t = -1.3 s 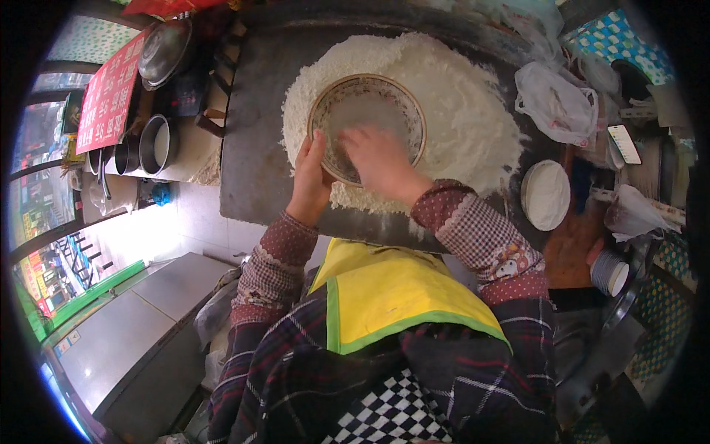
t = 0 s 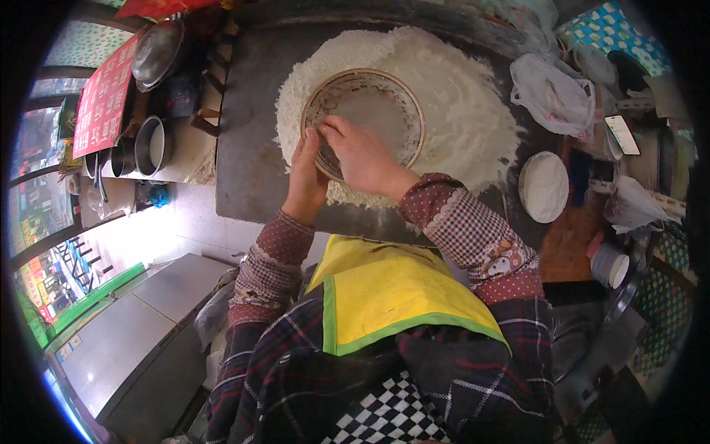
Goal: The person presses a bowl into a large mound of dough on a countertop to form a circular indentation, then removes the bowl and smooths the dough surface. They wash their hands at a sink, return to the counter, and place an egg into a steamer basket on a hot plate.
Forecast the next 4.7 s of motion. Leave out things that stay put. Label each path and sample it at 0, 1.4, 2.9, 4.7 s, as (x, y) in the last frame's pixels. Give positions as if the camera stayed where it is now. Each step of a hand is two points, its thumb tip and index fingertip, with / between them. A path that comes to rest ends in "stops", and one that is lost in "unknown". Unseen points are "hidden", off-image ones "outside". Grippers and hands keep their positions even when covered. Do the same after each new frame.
patterned ceramic bowl: (363, 125) (355, 133) (348, 129) (351, 123)
right hand: (341, 150)/(327, 124) (379, 151)/(374, 145) (381, 171)/(366, 162) (402, 118)/(387, 97)

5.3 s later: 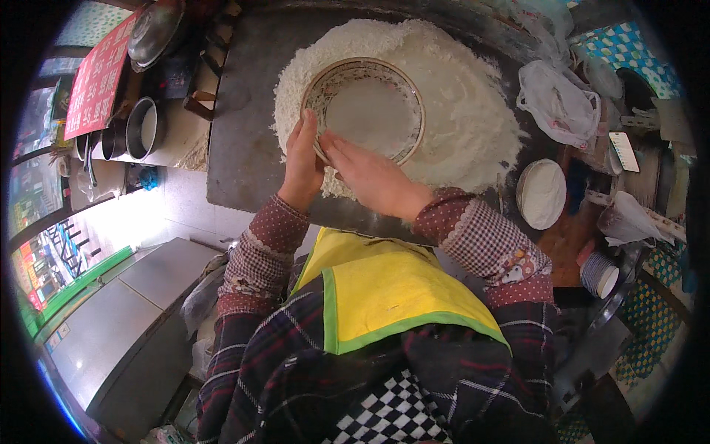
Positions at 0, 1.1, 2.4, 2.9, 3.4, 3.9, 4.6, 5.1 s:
patterned ceramic bowl: (362, 115) (356, 112) (369, 134) (364, 132) (372, 134) stops
left hand: (305, 111)/(322, 107) (315, 127)/(317, 113) (308, 114)/(336, 113) (305, 110)/(334, 107) (314, 111)/(339, 108) (322, 111)/(344, 109) (319, 121)/(338, 113) (317, 121)/(340, 115)
right hand: (344, 170)/(328, 143) (351, 172)/(342, 154) (345, 168)/(333, 150) (361, 203)/(348, 175) (359, 206)/(349, 163) (381, 189)/(368, 168) (384, 153)/(385, 147) (359, 172)/(342, 160)

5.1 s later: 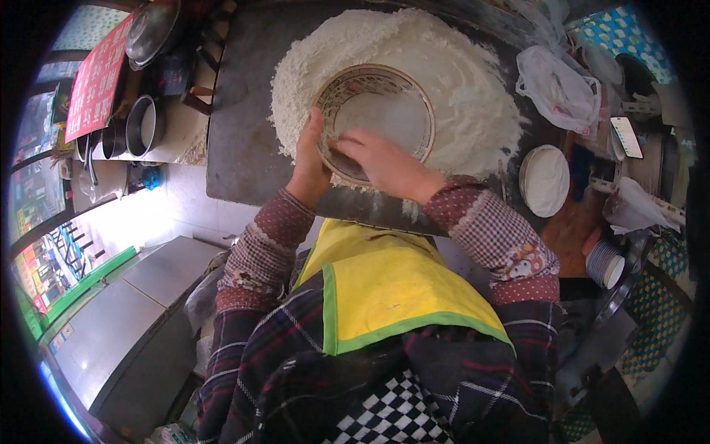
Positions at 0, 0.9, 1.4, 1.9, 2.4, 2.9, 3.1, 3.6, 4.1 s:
patterned ceramic bowl: (374, 124) (377, 125) (379, 127) (382, 130) (387, 130) stops
left hand: (313, 109)/(337, 103) (310, 103)/(340, 102) (314, 104)/(345, 104) (320, 105)/(349, 105) stops
right hand: (357, 159)/(339, 147) (349, 164)/(326, 139) (350, 170)/(332, 146) (356, 172)/(339, 148) (357, 175)/(336, 150) (369, 173)/(354, 156) (369, 157)/(357, 136) (354, 167)/(336, 140) (360, 150)/(345, 122)

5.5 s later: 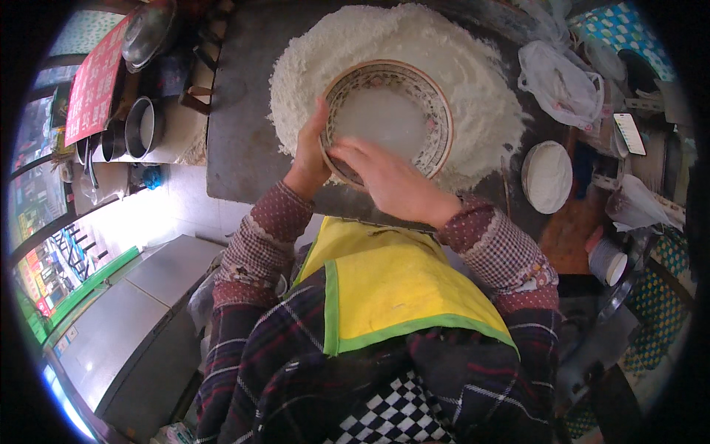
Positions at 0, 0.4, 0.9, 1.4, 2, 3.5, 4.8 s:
patterned ceramic bowl: (386, 125) (388, 127) (381, 121) (379, 116) (382, 121) (378, 97) (375, 109)
left hand: (316, 96)/(352, 95) (317, 98)/(351, 98) (312, 93)/(348, 91) (311, 90)/(345, 88) (315, 92)/(348, 92) (320, 78)/(342, 73) (316, 94)/(334, 88)
right hand: (357, 171)/(336, 150) (361, 156)/(351, 134) (342, 187)/(340, 146) (352, 189)/(353, 162) (339, 183)/(337, 153) (384, 160)/(372, 144) (361, 125)/(357, 105)

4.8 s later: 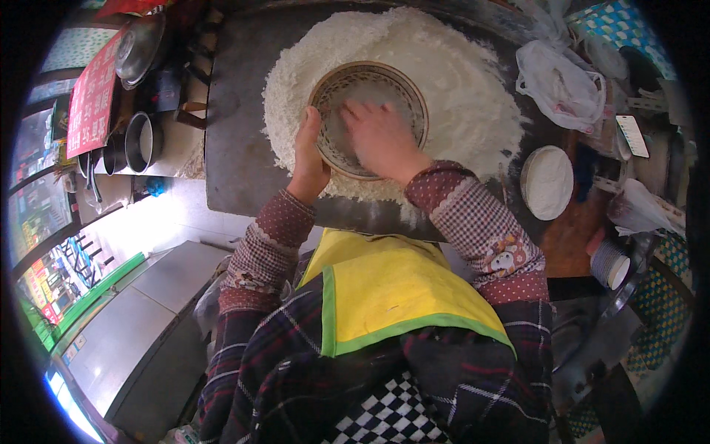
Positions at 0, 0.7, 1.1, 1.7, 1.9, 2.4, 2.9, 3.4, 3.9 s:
patterned ceramic bowl: (368, 120) (365, 122) (356, 125) stops
left hand: (307, 108)/(326, 99) (305, 112)/(325, 103) (294, 109)/(322, 102) stops
right hand: (354, 137)/(350, 116) (346, 134)/(342, 117) (355, 168)/(336, 156) (339, 169)/(318, 149) (337, 172)/(317, 154) (335, 170)/(314, 150) (352, 170)/(332, 151) (362, 175)/(339, 162) (343, 171)/(323, 156)

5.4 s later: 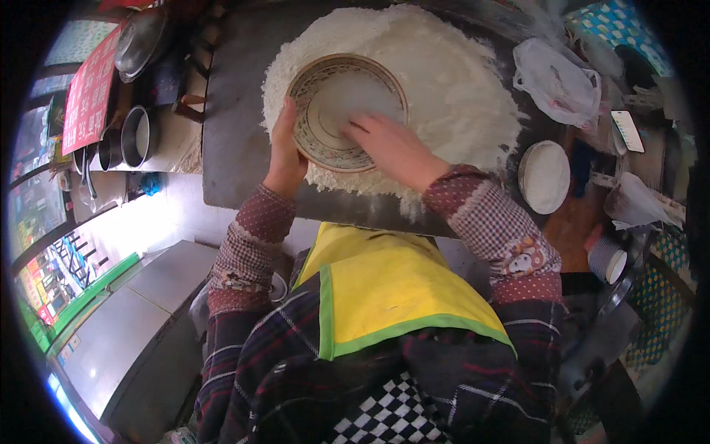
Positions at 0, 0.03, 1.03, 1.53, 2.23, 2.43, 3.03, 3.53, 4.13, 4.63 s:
right hand: (362, 149)/(344, 134) (362, 145)/(343, 130) (343, 119)/(331, 106) (355, 153)/(348, 147) (356, 151)/(350, 145) (341, 131)/(322, 113) (343, 126)/(331, 107) (339, 129)/(323, 104) (345, 127)/(332, 96) (337, 136)/(321, 102)

